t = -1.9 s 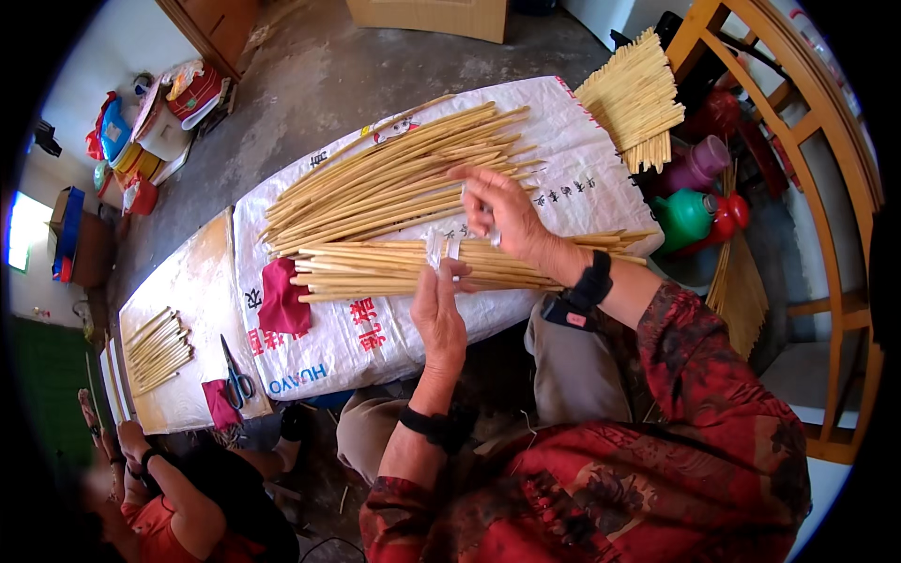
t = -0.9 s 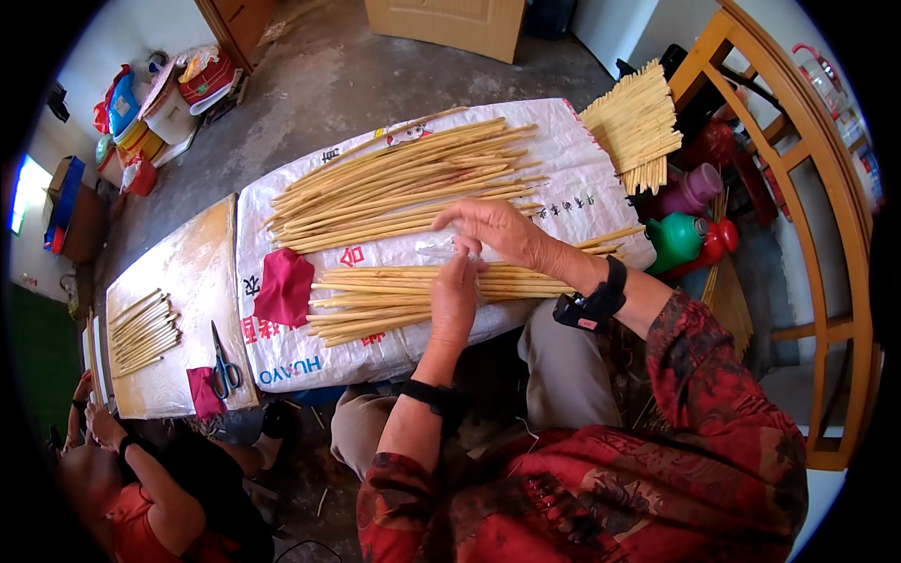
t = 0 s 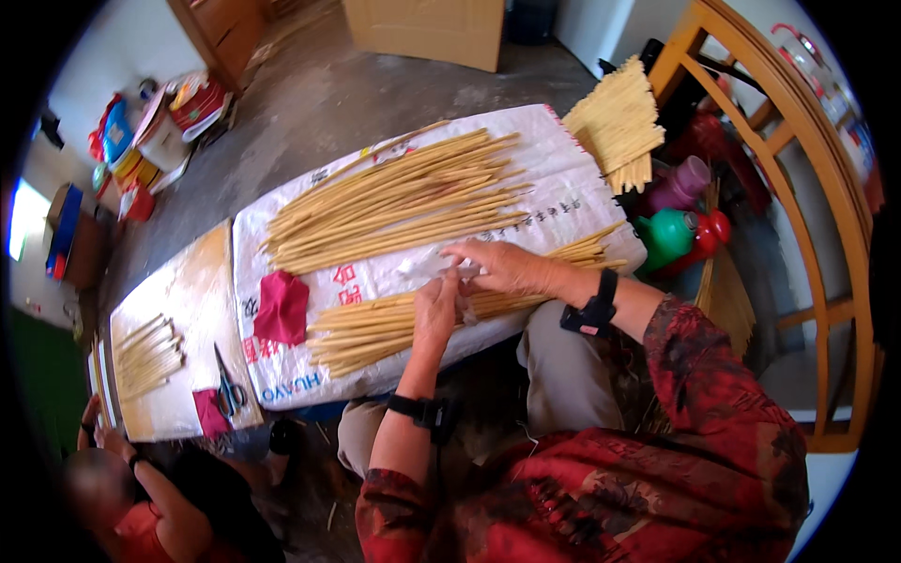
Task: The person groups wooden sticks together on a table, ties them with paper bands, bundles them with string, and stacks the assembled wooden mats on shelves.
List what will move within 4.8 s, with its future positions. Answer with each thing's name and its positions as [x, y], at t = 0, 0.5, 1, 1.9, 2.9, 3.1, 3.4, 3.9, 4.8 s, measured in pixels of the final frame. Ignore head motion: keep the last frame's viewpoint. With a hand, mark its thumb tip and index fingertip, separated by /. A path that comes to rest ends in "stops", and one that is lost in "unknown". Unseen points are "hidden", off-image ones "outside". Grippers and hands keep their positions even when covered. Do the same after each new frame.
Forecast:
bundle of wooden sticks: [458, 305] [473, 303] [485, 296] [467, 312] [457, 314] [458, 314] [456, 313] [455, 309] [445, 310]
white printed tying band: [448, 270] [429, 277] [434, 272] [449, 290] [458, 296] [461, 296] [459, 297] [456, 293] [442, 299]
left hand: [454, 267]/[467, 293] [426, 266]/[435, 280] [419, 261]/[426, 261] [456, 303]/[446, 272] [454, 315]/[470, 339] [455, 318]/[474, 341] [459, 319]/[476, 341] [457, 312]/[477, 335] [425, 320]/[444, 338]
right hand: [466, 285]/[445, 251] [449, 289]/[449, 281] [440, 302]/[451, 295] [460, 290]/[457, 301] [452, 268]/[449, 264] [456, 250]/[458, 247] [456, 280]/[472, 286] [427, 241]/[422, 254] [432, 235]/[429, 246]

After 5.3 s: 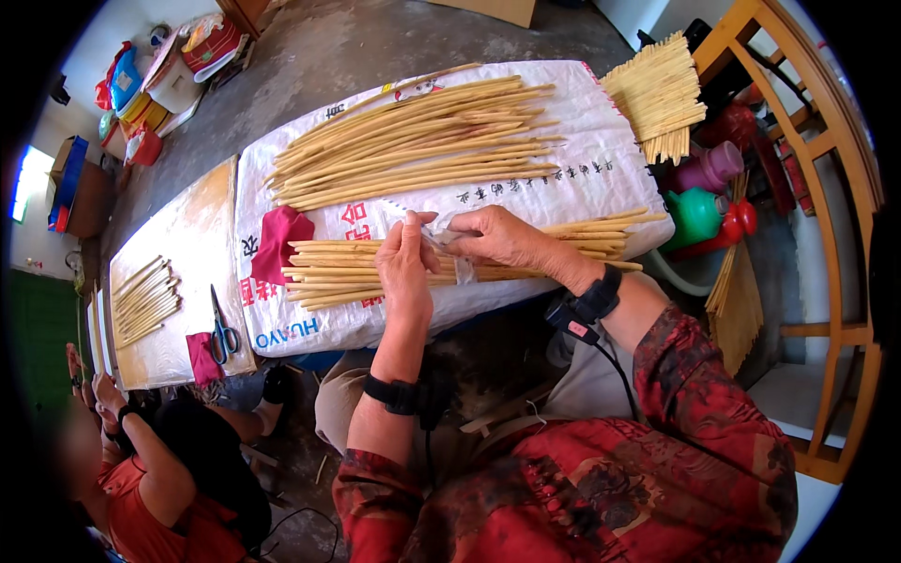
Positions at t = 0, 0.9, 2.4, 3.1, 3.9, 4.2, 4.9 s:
white printed tying band: [445, 236] [469, 210] [448, 223] [453, 232] [459, 242] stops
left hand: [410, 218]/[432, 220] [458, 226]/[471, 231] [447, 238]/[435, 219] [453, 253]/[430, 214] [469, 254]/[454, 245] [468, 252]/[451, 240] [461, 261]/[454, 266]
right hand: [451, 251]/[461, 253] [477, 184]/[465, 190] [471, 243]/[461, 230] [469, 242]/[467, 235] [467, 235]/[442, 213] [468, 234]/[442, 210] [460, 193]/[457, 176]

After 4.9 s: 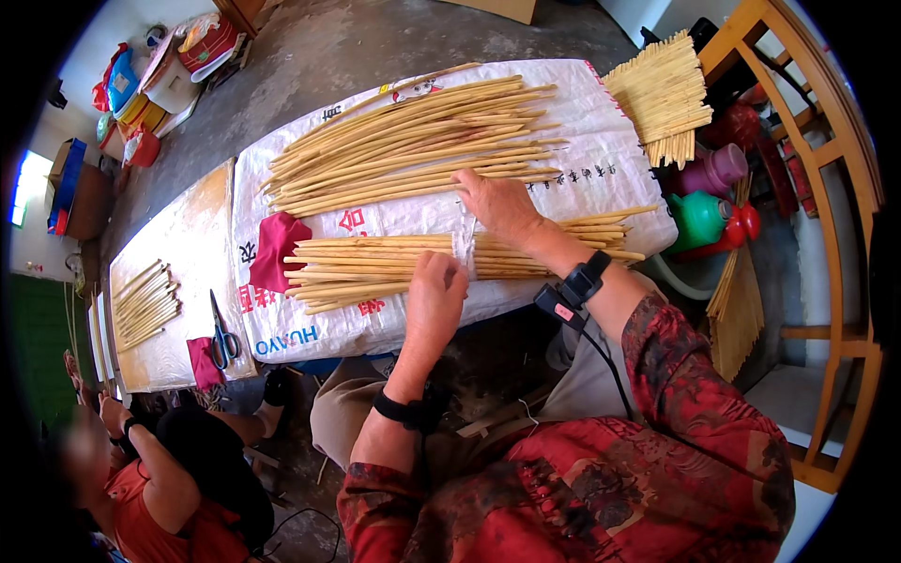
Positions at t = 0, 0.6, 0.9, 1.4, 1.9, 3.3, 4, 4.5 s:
bundle of wooden sticks: [463, 258] [465, 264] [461, 255] [482, 234] [737, 267] [655, 357] [678, 341] [669, 333]
white printed tying band: [463, 246] [469, 252] [461, 253] [465, 231] [741, 284] [661, 352] [685, 331] [675, 322]
left hand: [459, 269]/[453, 274] [476, 295]/[470, 300] [459, 296]/[460, 298] [466, 287]/[475, 276] [448, 320]/[460, 307] [436, 374]/[436, 369] [456, 365]/[456, 361] [480, 360]/[477, 356]
right hand: [459, 199]/[456, 181] [461, 188]/[467, 183] [480, 211]/[482, 177] [522, 256]/[522, 226] [723, 332]/[756, 303] [648, 363]/[653, 371] [673, 342]/[687, 346] [647, 362]/[648, 355]

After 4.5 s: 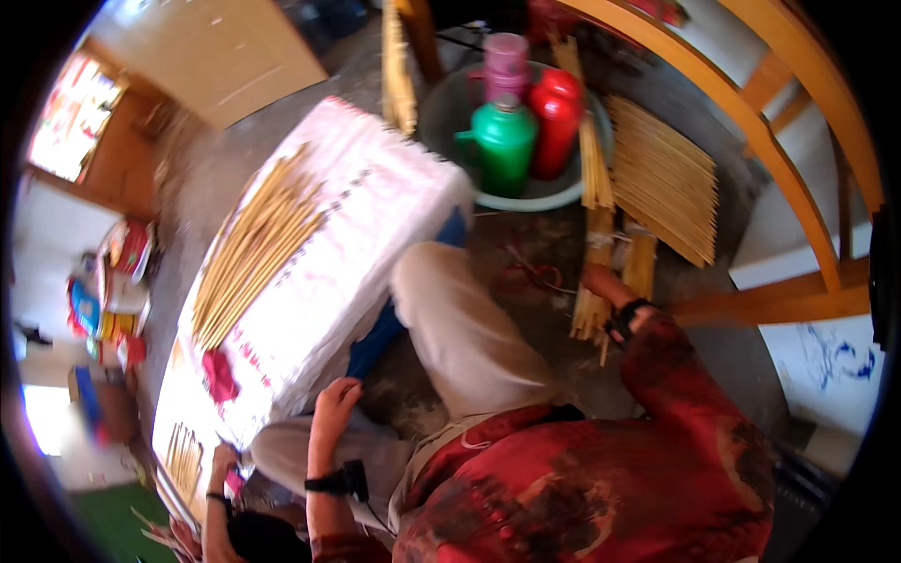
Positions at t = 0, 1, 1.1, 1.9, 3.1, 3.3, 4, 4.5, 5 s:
pile of loose wooden sticks: [256, 253] [254, 269] [259, 267] [278, 272] [276, 282] [275, 280] [276, 278] [265, 283] [268, 289]
crimson cloth: [218, 377] [218, 377] [218, 377] [247, 373] [284, 376] [288, 375] [286, 377] [293, 377] [293, 381]
left hand: [361, 386]/[363, 383] [303, 341]/[302, 341] [300, 341]/[298, 341] [255, 376]/[249, 372] [287, 375]/[286, 371] [289, 372]/[289, 368] [286, 376]/[286, 372] [293, 377]/[296, 372] [294, 374]/[297, 372]
right hand: [592, 296]/[592, 288] [232, 240]/[231, 229] [233, 243]/[231, 233] [249, 259]/[253, 247] [265, 267]/[258, 250] [273, 268]/[265, 252] [303, 241]/[303, 242] [274, 287]/[269, 288] [296, 269]/[291, 268]

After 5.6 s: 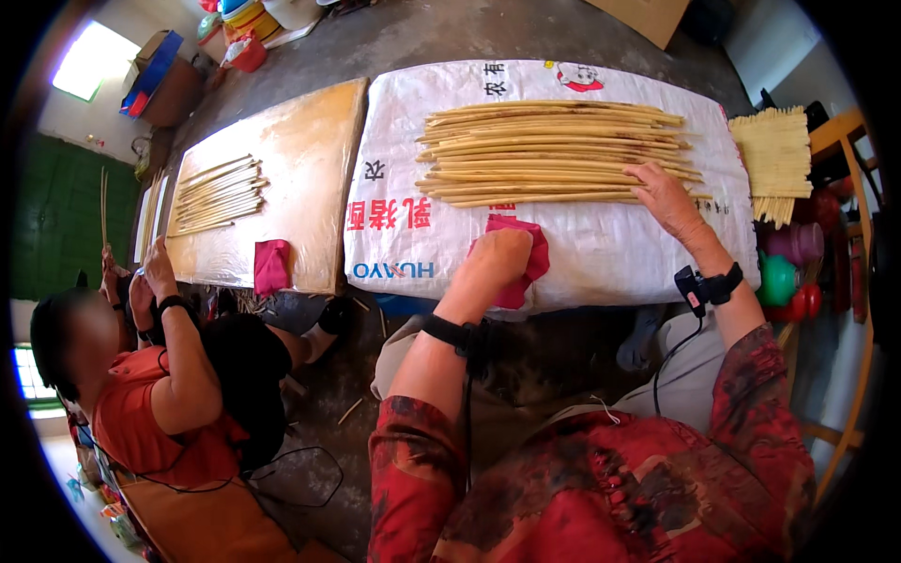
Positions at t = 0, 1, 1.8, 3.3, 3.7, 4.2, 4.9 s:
crimson cloth: [518, 259] [494, 246] stops
ball of brown twine: hidden hidden hidden [385, 362] [362, 372] [377, 323] [671, 339]
left hand: [515, 255]/[517, 255] [502, 290]/[500, 265] [444, 449]/[450, 447] [391, 380]/[373, 373] [376, 386]/[369, 381] [398, 356]/[393, 303] [674, 381]/[654, 330]
right hand: [637, 194]/[627, 173] [809, 312]/[806, 284] [722, 337]/[721, 322] [742, 337]/[741, 322] [746, 359]/[749, 345] [662, 421]/[665, 411] [658, 385]/[657, 383]

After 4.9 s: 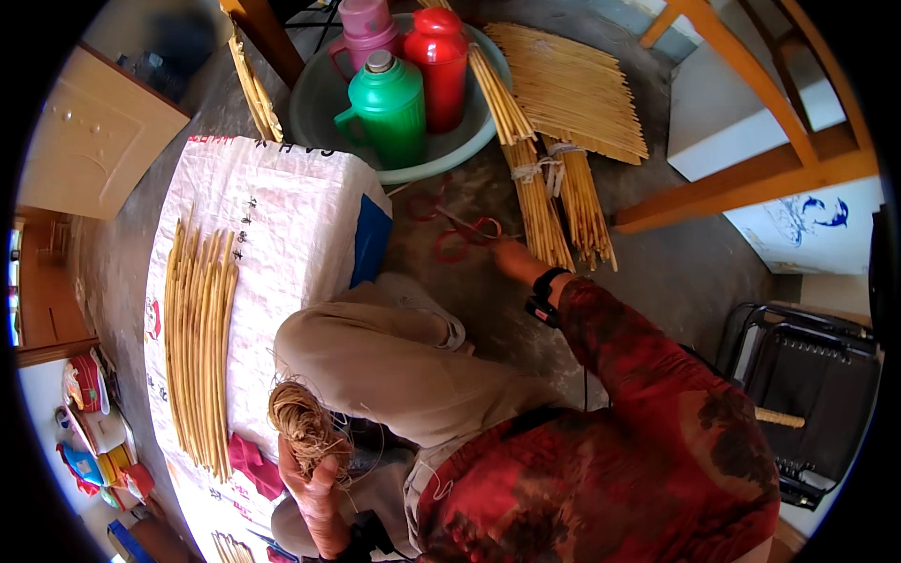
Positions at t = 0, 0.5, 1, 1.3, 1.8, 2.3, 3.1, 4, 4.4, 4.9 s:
ball of brown twine: [306, 424] [319, 401] [321, 401] [319, 404] [318, 406] [334, 410] [334, 409] [258, 532] [280, 511] [279, 500]
red ribbon strip: [452, 246] [452, 246] [452, 246] [452, 246] [453, 245] [451, 245] [466, 252] [356, 551] [323, 530] [300, 459]
thin whitish strip: [469, 228] [467, 208] [522, 222] [468, 210] [468, 210] [468, 210] [468, 210] hidden hidden hidden
left hand: [330, 462]/[307, 417] [334, 434]/[317, 397] [340, 438]/[319, 395] [336, 440]/[319, 398] [336, 437]/[315, 398] [355, 445]/[337, 411] [357, 443]/[336, 406] outside/[246, 460] [284, 545]/[276, 480] [288, 536]/[268, 468]
right hand: [498, 260]/[497, 257] [496, 249]/[494, 246] [556, 250]/[558, 253] [486, 253]/[474, 244] [463, 277]/[448, 256] [461, 280]/[454, 271] [472, 282]/[473, 277] [291, 493]/[287, 475] [321, 481]/[286, 477] [316, 404]/[317, 397]

